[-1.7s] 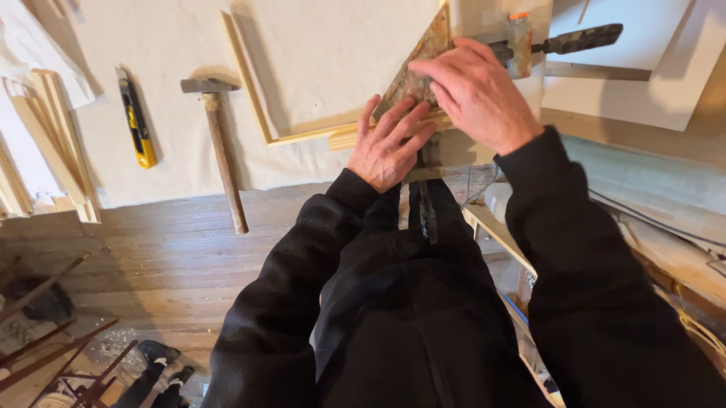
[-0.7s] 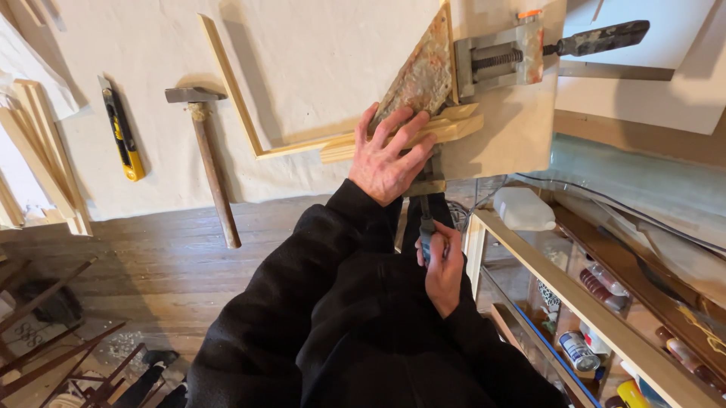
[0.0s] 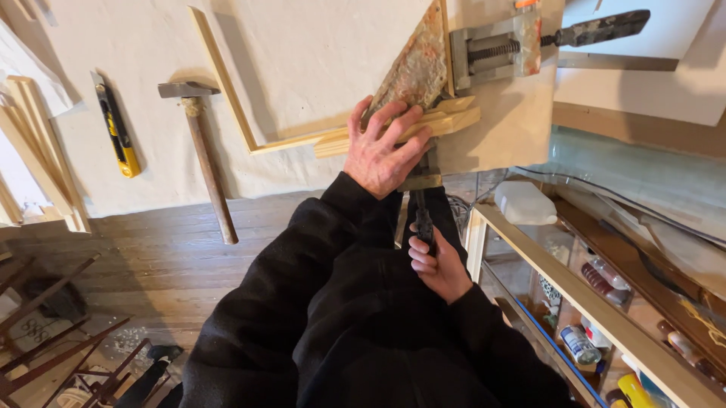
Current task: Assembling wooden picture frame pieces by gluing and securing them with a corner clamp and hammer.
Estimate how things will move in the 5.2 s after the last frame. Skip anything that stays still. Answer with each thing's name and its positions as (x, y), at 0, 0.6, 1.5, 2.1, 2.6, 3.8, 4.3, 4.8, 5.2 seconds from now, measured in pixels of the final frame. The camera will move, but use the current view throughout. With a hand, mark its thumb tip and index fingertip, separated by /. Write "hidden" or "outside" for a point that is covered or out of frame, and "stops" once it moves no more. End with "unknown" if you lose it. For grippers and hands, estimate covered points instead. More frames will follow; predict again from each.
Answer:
black clamp screw handle: (423, 230) (425, 236) (421, 238) (409, 235) stops
black clamp screw handle: (604, 28) (604, 28) (604, 28) (604, 28) (604, 28) (604, 28) (604, 28) (593, 39) (585, 46)
short mitred wooden spacer strip: (395, 135) (396, 136) (393, 137) (381, 132) (373, 135) (384, 141) stops
L-shaped wooden frame half: (254, 150) (257, 152) (252, 154) (243, 151) (237, 151) (248, 144) (248, 137) (246, 138) (240, 141)
L-shaped wooden frame half: (442, 5) (442, 5) (442, 5) (442, 5) (442, 5) outside outside outside outside
left hand: (423, 147)/(426, 134) (422, 146)/(425, 131) (420, 153)/(429, 101) (421, 144)/(424, 90) (430, 141)/(438, 98) (431, 145)/(437, 115) stops
right hand: (435, 226)/(415, 230) (431, 226)/(415, 231) (428, 228)/(408, 232) (465, 192)/(466, 181) outside outside outside (526, 7)/outside (566, 49)/(565, 31)

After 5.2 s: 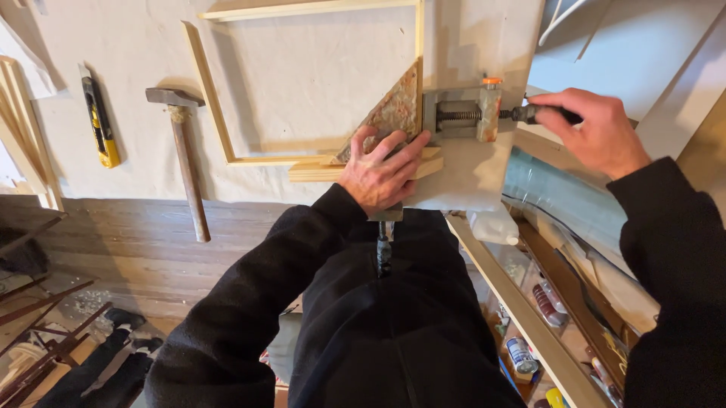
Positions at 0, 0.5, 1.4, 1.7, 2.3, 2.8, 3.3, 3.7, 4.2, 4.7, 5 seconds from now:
black clamp screw handle: (551, 114) (549, 113) (544, 122) (543, 121) (541, 127) (531, 126) (528, 123) (535, 147) (531, 175) (531, 175) hidden
short mitred wooden spacer strip: (363, 171) (363, 170) (361, 172) (361, 172) (359, 171) (357, 168) (357, 175) (360, 180) (407, 175) (402, 181) (392, 180)
L-shaped wooden frame half: (231, 161) (230, 160) (226, 162) (225, 163) (225, 161) (220, 157) (219, 165) (225, 177) (228, 176) (225, 184) (228, 167)
left hand: (408, 182)/(414, 158) (408, 185)/(413, 161) (407, 184)/(410, 162) (406, 183)/(409, 162) (407, 186)/(409, 163) (407, 185)/(408, 164) (408, 185)/(408, 165) (407, 185)/(413, 158) (406, 192)/(418, 163) (402, 190)/(415, 160) (372, 182)/(392, 141)
right hand: (536, 114)/(537, 97) (550, 127)/(554, 109) (546, 119)/(540, 110) (542, 107)/(540, 110) (537, 136)/(529, 100) (525, 133)/(543, 114) (528, 130)/(548, 131) (526, 135)/(545, 118) (393, 241)/(372, 256) (368, 240)/(424, 222) (360, 202)/(424, 179)

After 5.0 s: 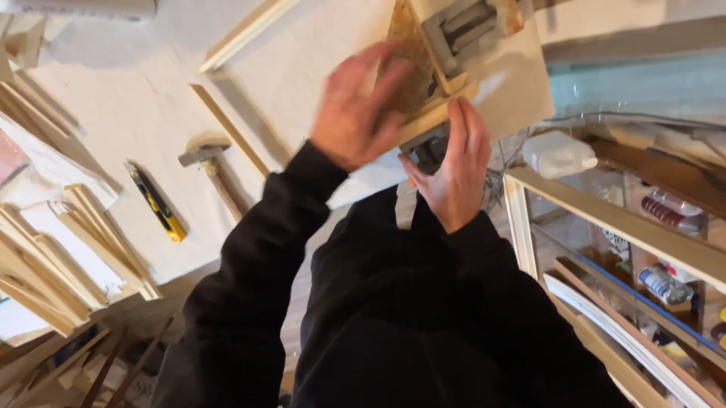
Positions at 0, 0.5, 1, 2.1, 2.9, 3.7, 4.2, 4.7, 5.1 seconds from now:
short mitred wooden spacer strip: (420, 122) (401, 139) (396, 141) (397, 139) (386, 143) stops
L-shaped wooden frame half: (263, 171) (260, 169) (261, 166) (262, 164) (265, 160) stops
left hand: (401, 133)/(403, 81) (335, 161)/(343, 150) (334, 161)/(342, 150) (336, 155)/(343, 145) stops
right hand: (400, 163)/(453, 104) (403, 161)/(456, 104) (413, 168)/(462, 117) (399, 162)/(452, 105) (402, 152)/(433, 110) (419, 146)/(447, 107) (442, 93)/(451, 92) (442, 95)/(449, 93) (464, 85)/(453, 96)

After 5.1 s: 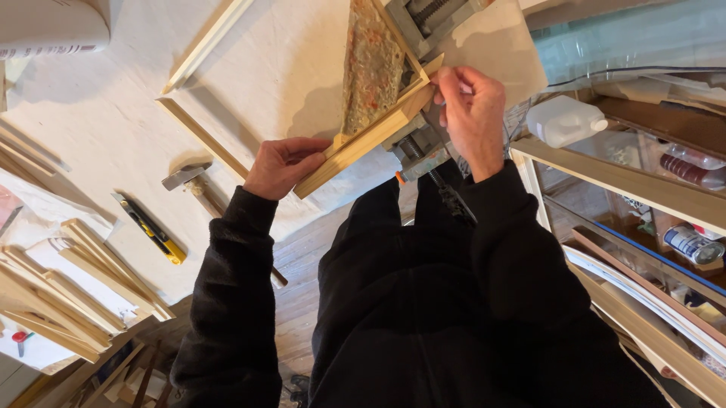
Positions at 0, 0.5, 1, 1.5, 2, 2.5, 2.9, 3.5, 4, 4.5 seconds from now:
right hand: (441, 70)/(432, 82) (456, 81)/(441, 84) (453, 101)/(449, 107) (405, 111)/(435, 76) (405, 111)/(434, 74) (417, 93)/(432, 79) (422, 82)/(430, 79) (448, 80)/(438, 84) (474, 208)/(482, 185) (470, 201)/(459, 203)

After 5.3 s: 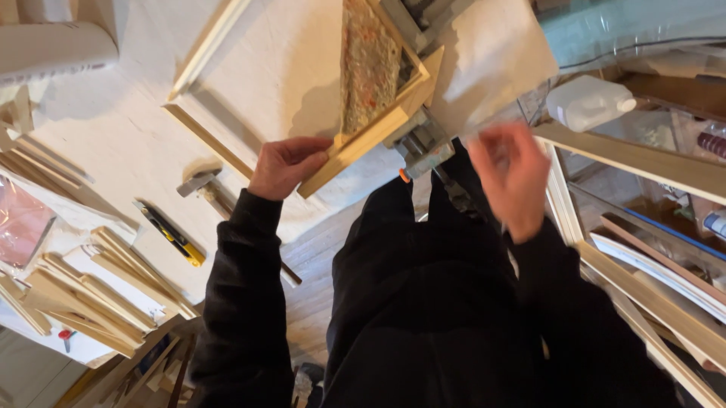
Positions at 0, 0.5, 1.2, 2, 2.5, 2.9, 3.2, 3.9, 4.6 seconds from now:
black clamp screw handle: (459, 198) (459, 198) (459, 198) (463, 201) (460, 202) (451, 216) (451, 216) (462, 209) hidden
L-shaped wooden frame half: (250, 175) (253, 184) (248, 173) (251, 176) (254, 174) (283, 195) stops
left hand: (322, 159)/(326, 147) (321, 159)/(326, 146) (321, 159)/(326, 144) (324, 159)/(329, 144) (322, 156)/(326, 142) (339, 211)/(334, 211) (435, 220)/(426, 211) (477, 191)/(471, 196) (462, 117)/(431, 98)
right hand: (469, 146)/(482, 141) (426, 78)/(441, 77) (501, 181)/(489, 181) (473, 193)/(450, 201) (469, 188)/(450, 207) (441, 133)/(424, 104) (484, 120)/(466, 100) (504, 44)/(520, 23) (430, 90)/(451, 76)

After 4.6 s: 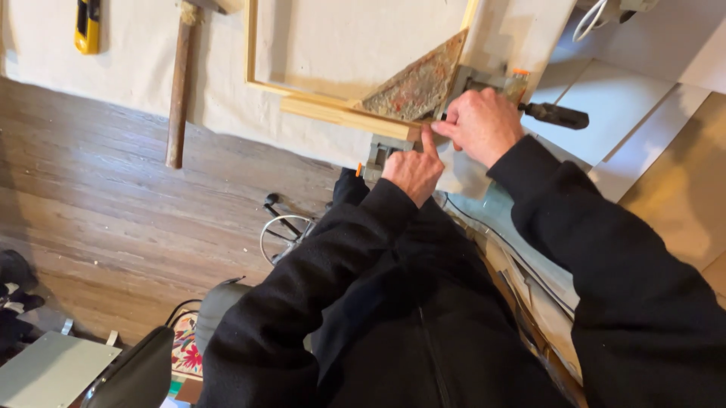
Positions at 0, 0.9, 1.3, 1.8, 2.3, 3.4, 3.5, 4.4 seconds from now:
black clamp screw handle: (558, 116) (552, 102) (542, 103) (547, 111) (522, 100) stops
small nail: hidden hidden hidden hidden hidden hidden (163, 88) (219, 196)
left hand: (425, 165)/(421, 133) (390, 210)/(377, 209) (387, 203)/(381, 214) (387, 198)/(378, 209) (185, 115)/(155, 100) (169, 89)/(160, 83) (169, 89)/(159, 84) (218, 198)/(234, 189)
right hand: (436, 124)/(454, 130) (538, 120)/(550, 94) (527, 116)/(546, 111) (531, 123)/(546, 118) (523, 143)/(533, 135) (310, 178)/(309, 162) (284, 179)/(280, 164) (217, 199)/(201, 190)

